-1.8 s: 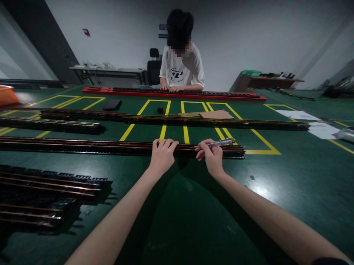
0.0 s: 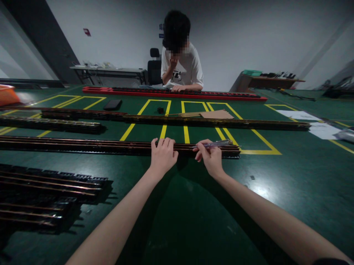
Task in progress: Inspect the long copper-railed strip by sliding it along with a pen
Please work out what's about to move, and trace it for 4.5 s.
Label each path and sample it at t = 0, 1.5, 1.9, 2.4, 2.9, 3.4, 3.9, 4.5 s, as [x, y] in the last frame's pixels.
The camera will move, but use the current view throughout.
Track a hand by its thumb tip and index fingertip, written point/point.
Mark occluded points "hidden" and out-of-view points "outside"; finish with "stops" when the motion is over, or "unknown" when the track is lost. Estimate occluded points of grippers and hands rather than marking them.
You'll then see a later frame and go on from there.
long black copper-railed strip: [113, 147] [110, 147] [110, 147] [108, 146] [106, 147] stops

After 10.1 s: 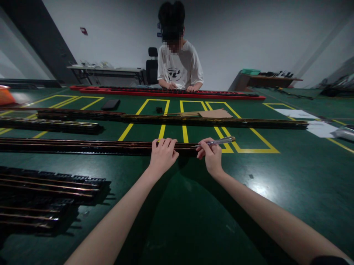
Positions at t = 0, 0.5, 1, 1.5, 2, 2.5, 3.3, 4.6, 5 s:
silver pen: [217, 142] [215, 142] [217, 143] [215, 142] [213, 143] [214, 143] [220, 142] [226, 141] [226, 141]
right hand: [201, 141]/[200, 145] [199, 141]/[198, 145] [199, 141]/[198, 145] [199, 141]/[198, 145] [198, 142]/[196, 146] [198, 142]/[196, 146] [204, 140]/[203, 145] [211, 140]/[212, 143] [211, 140]/[211, 143]

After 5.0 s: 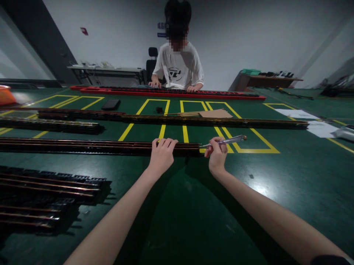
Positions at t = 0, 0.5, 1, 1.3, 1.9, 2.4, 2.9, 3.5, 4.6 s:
long black copper-railed strip: [90, 146] [86, 147] [85, 147] [85, 147] [86, 147] [90, 146] [98, 146] [98, 145] [107, 145]
silver pen: [226, 141] [209, 152] [191, 153] [190, 152] [188, 152] [189, 151] [191, 150] [189, 151] [192, 149]
right hand: [211, 140]/[211, 143] [198, 142]/[195, 141] [186, 152]/[188, 149] [183, 150]/[187, 148] [181, 149]/[186, 146] [190, 149]/[188, 143] [192, 150]/[189, 146] [191, 150]/[187, 146] [195, 150]/[190, 146]

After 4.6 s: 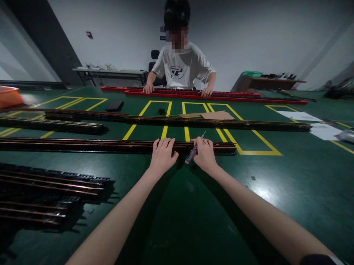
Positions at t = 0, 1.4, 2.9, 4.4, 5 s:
long black copper-railed strip: [111, 146] [122, 146] [131, 145] [138, 145] [144, 145]
right hand: [196, 151]/[192, 147] [200, 147]/[194, 145] [200, 150]/[198, 145] [197, 147]/[195, 144] [204, 148]/[200, 142]

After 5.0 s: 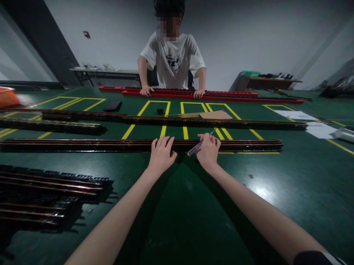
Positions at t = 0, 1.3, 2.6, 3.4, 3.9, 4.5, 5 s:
long black copper-railed strip: [143, 145] [145, 145] [151, 145] [164, 146] [163, 146] [169, 146] [173, 146]
right hand: [202, 147]/[198, 141] [197, 147]/[192, 142] [192, 148]/[192, 144] [198, 149]/[196, 144] [194, 148]/[191, 144] [198, 145]/[192, 143] [193, 150]/[189, 145]

